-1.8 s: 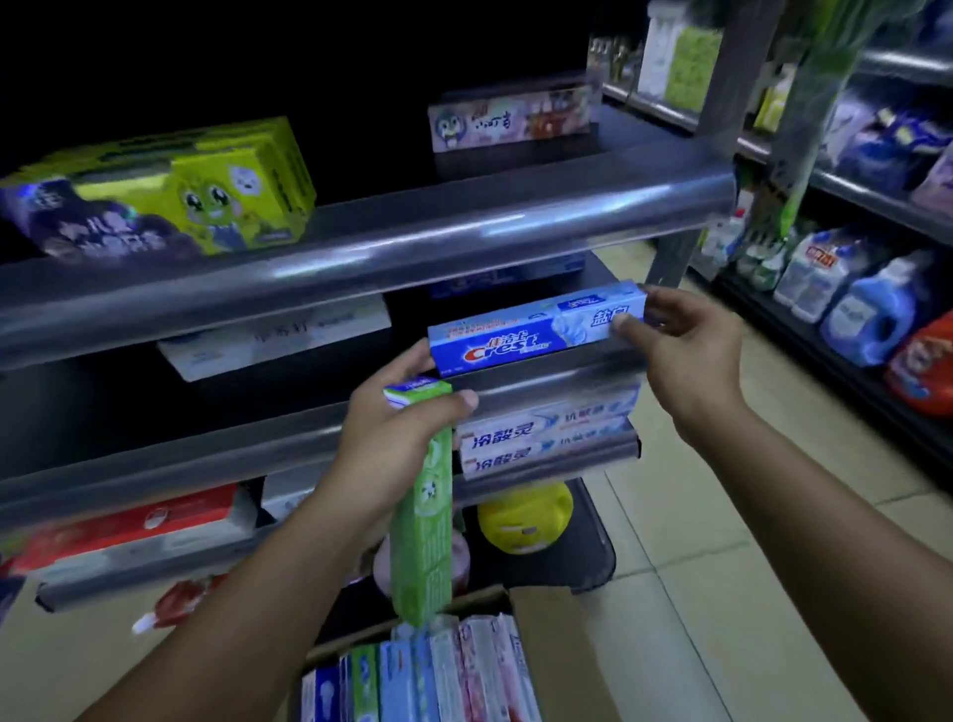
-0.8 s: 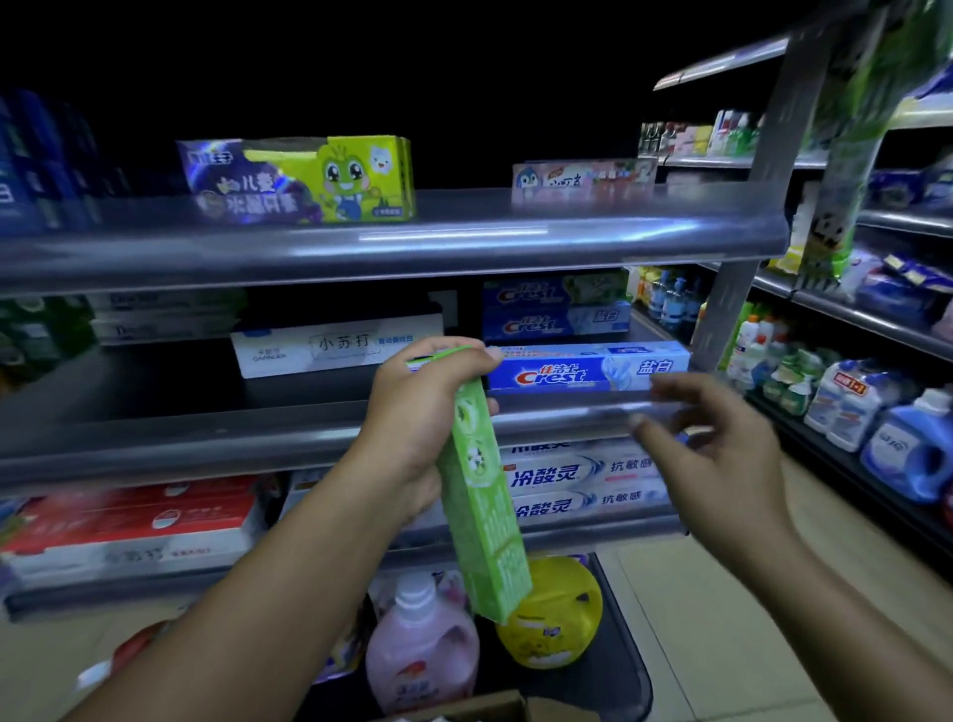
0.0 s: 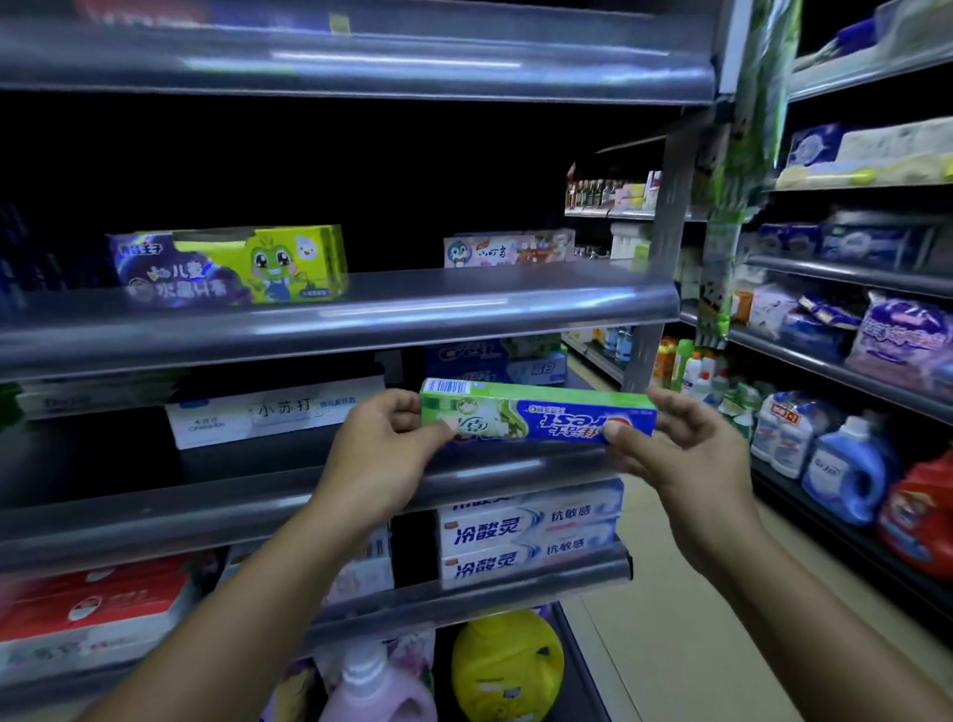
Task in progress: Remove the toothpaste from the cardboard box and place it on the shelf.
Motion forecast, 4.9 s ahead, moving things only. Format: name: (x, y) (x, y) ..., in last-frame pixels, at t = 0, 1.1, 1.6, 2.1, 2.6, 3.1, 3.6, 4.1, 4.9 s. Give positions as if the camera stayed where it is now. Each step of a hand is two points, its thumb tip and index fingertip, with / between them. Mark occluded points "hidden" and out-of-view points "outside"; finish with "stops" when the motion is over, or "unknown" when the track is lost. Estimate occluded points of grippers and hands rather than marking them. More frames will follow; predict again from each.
light blue Crest toothpaste box: (526, 424) (526, 424) (526, 424) (510, 414) (507, 390) stops
green Crest toothpaste box: (536, 415) (518, 456) (529, 372) (509, 379) (503, 365) stops
left hand: (450, 417)/(442, 411) (506, 432)/(473, 403) (456, 377)/(453, 374) (449, 403)/(417, 406) (402, 392)/(389, 380) outside outside outside outside
right hand: (616, 426)/(642, 391) (578, 515)/(568, 458) (590, 391)/(620, 346) (561, 390)/(588, 386) (568, 372)/(588, 365) outside outside outside outside

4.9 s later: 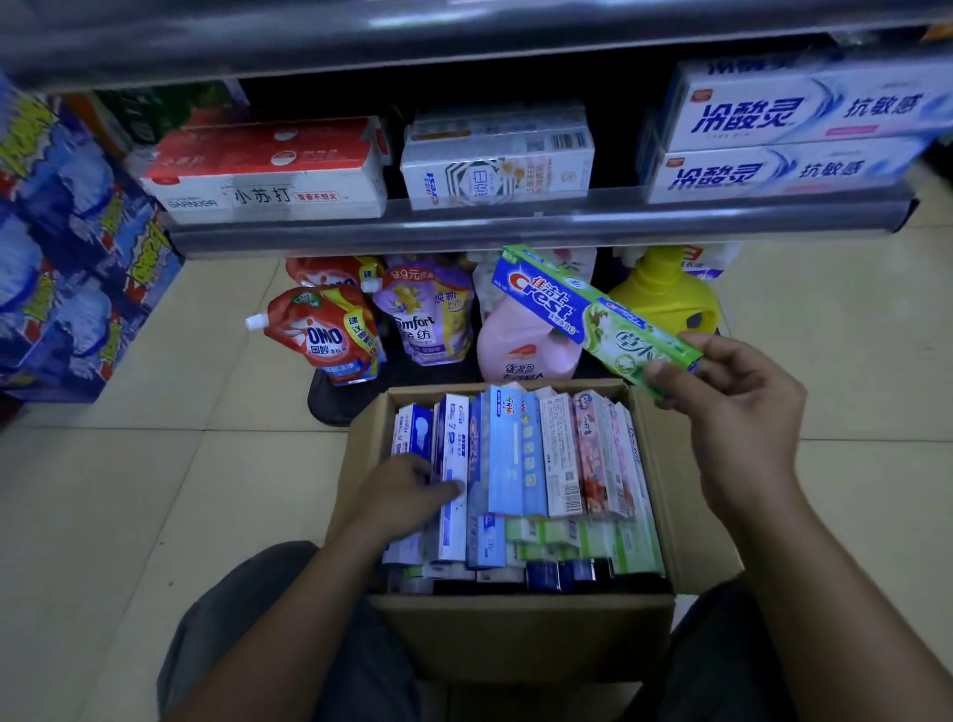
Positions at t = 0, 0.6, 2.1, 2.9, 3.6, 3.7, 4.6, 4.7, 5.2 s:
green Crest toothpaste box: (596, 320) (559, 326) outside outside outside outside outside stops
blue and white Crest 7 toothpaste box: (453, 476) (418, 406) outside outside outside outside outside outside outside
left hand: (461, 482)/(440, 490) (449, 451)/(419, 435) outside outside outside outside outside outside (414, 427)/(403, 443)
right hand: (647, 368)/(674, 342) (635, 363)/(645, 334) outside outside outside outside outside outside (591, 375)/(591, 356)

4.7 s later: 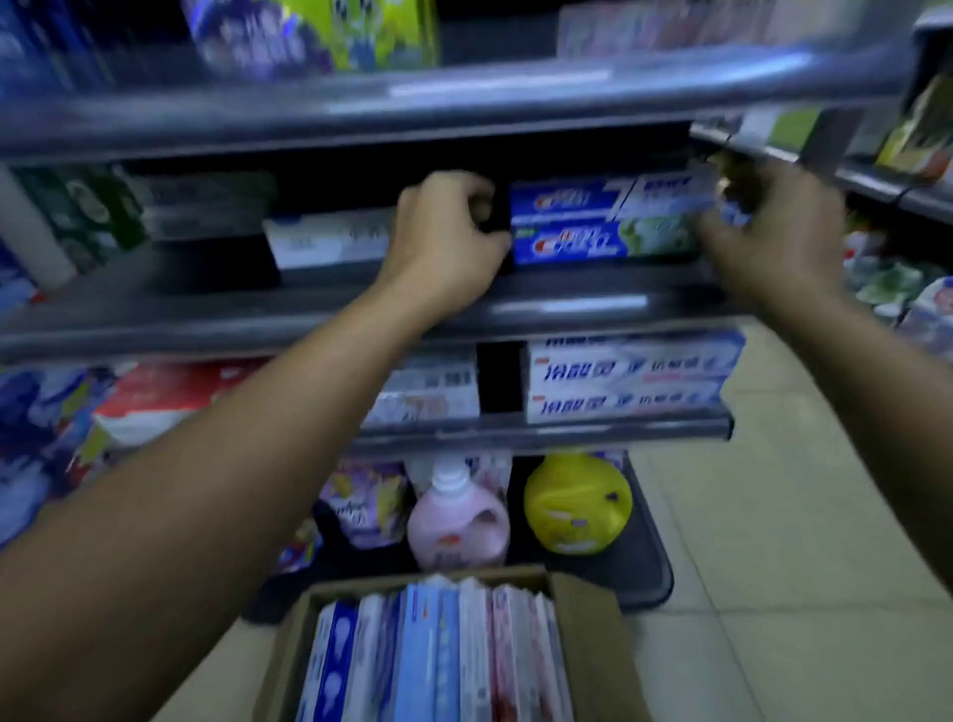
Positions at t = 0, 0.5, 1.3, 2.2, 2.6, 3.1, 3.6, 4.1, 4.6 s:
blue and white Crest 7 toothpaste box: (337, 659) (337, 659) (269, 674) (383, 597) (387, 612) (449, 478) (430, 455) (450, 398) (625, 223)
light blue Crest toothpaste box: hidden outside outside (364, 705) (274, 691) (268, 613) (413, 565) (443, 521) (426, 392)
left hand: (505, 234)/(490, 206) (317, 656)/(304, 677) (311, 659)/(308, 652) outside (257, 706)/(240, 698) (247, 539)/(261, 506) (457, 475)/(482, 468) (465, 417)/(470, 405) (499, 291)/(486, 222)
right hand: (690, 215)/(723, 206) (468, 607)/(463, 591) outside/(381, 704) (452, 639)/(448, 627) (461, 638)/(458, 607) (530, 513)/(546, 466) (517, 549)/(486, 523) (516, 561)/(535, 466) (742, 293)/(768, 232)

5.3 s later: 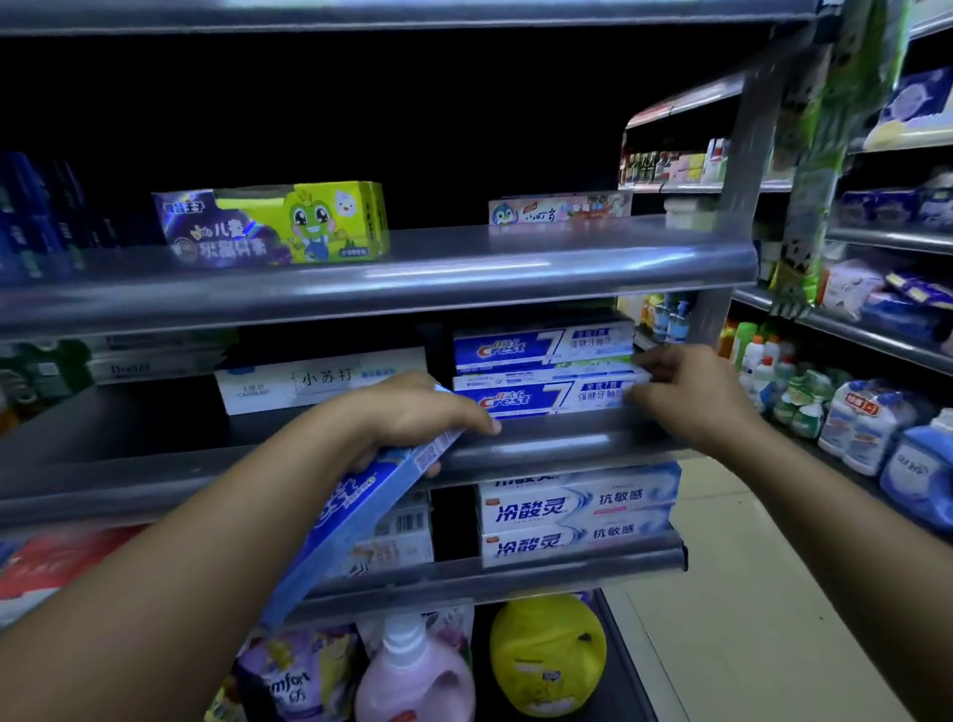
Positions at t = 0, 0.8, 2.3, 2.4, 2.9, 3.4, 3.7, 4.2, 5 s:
blue and white Crest 7 toothpaste box: (551, 393) (543, 396) (552, 394) (552, 389) (531, 383) stops
light blue Crest toothpaste box: (362, 503) (470, 469) (552, 354) (551, 350) (524, 348) stops
left hand: (504, 428)/(466, 426) (395, 309)/(429, 365) (483, 380)/(451, 368) (485, 375)/(454, 369) (466, 357)/(428, 342) outside outside outside outside
right hand: (621, 388)/(632, 358) (487, 589)/(497, 521) (617, 376)/(643, 323) (613, 371)/(641, 327) (608, 356)/(644, 334) (445, 663)/(456, 631) outside outside outside

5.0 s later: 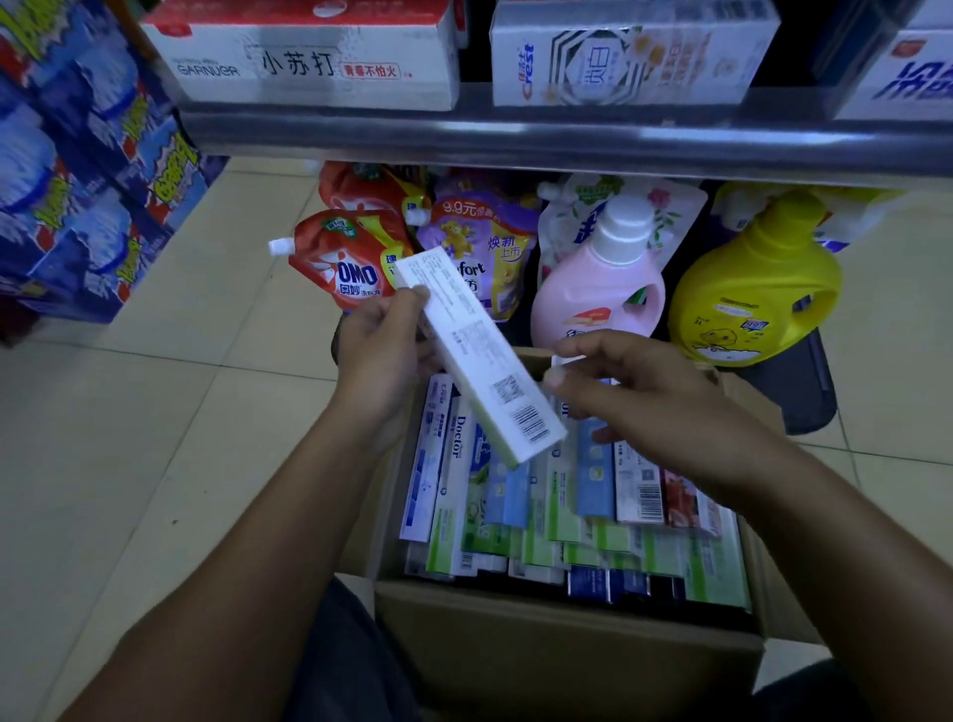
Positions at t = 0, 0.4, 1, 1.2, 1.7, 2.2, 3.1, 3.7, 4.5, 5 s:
white and green Doctor toothpaste box: (479, 357) (573, 337) (595, 314) (588, 267) outside outside outside outside stops
blue and pink children's toothpaste box: (508, 479) (508, 479) (439, 388) (351, 300) outside outside outside hidden hidden hidden
left hand: (418, 294)/(436, 314) (474, 317)/(500, 357) (462, 375)/(459, 363) (419, 318)/(399, 239) outside outside outside unknown
right hand: (547, 374)/(549, 355) (605, 360)/(608, 336) (681, 303)/(646, 307) (682, 247)/(632, 269) outside outside outside unknown

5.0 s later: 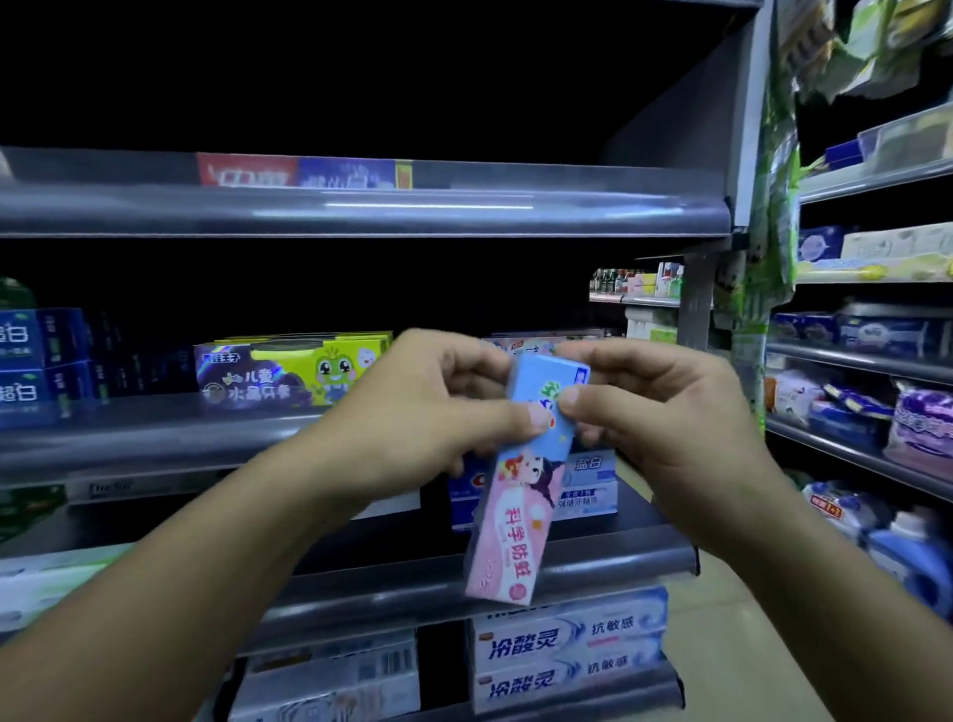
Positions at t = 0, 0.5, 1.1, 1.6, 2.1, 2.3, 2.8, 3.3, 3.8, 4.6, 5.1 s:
blue and pink children's toothpaste box: (527, 476) (580, 327) (568, 360) stops
blue and yellow children's toothpaste box: outside outside outside outside outside outside outside outside outside (476, 680) (600, 390)
pink penguin toothpaste box: outside outside outside outside outside outside outside outside outside outside (516, 558)
left hand: (540, 421)/(541, 392) (512, 325)/(491, 316) (512, 355)/(501, 352) (485, 333)/(476, 319) outside outside outside outside outside outside/(366, 680) (495, 446)/(532, 393)
right hand: (560, 397)/(562, 354) (633, 347)/(658, 312) (611, 344)/(617, 339) (651, 340)/(649, 318) outside outside outside outside outside (550, 660)/(576, 635) (659, 384)/(669, 361)

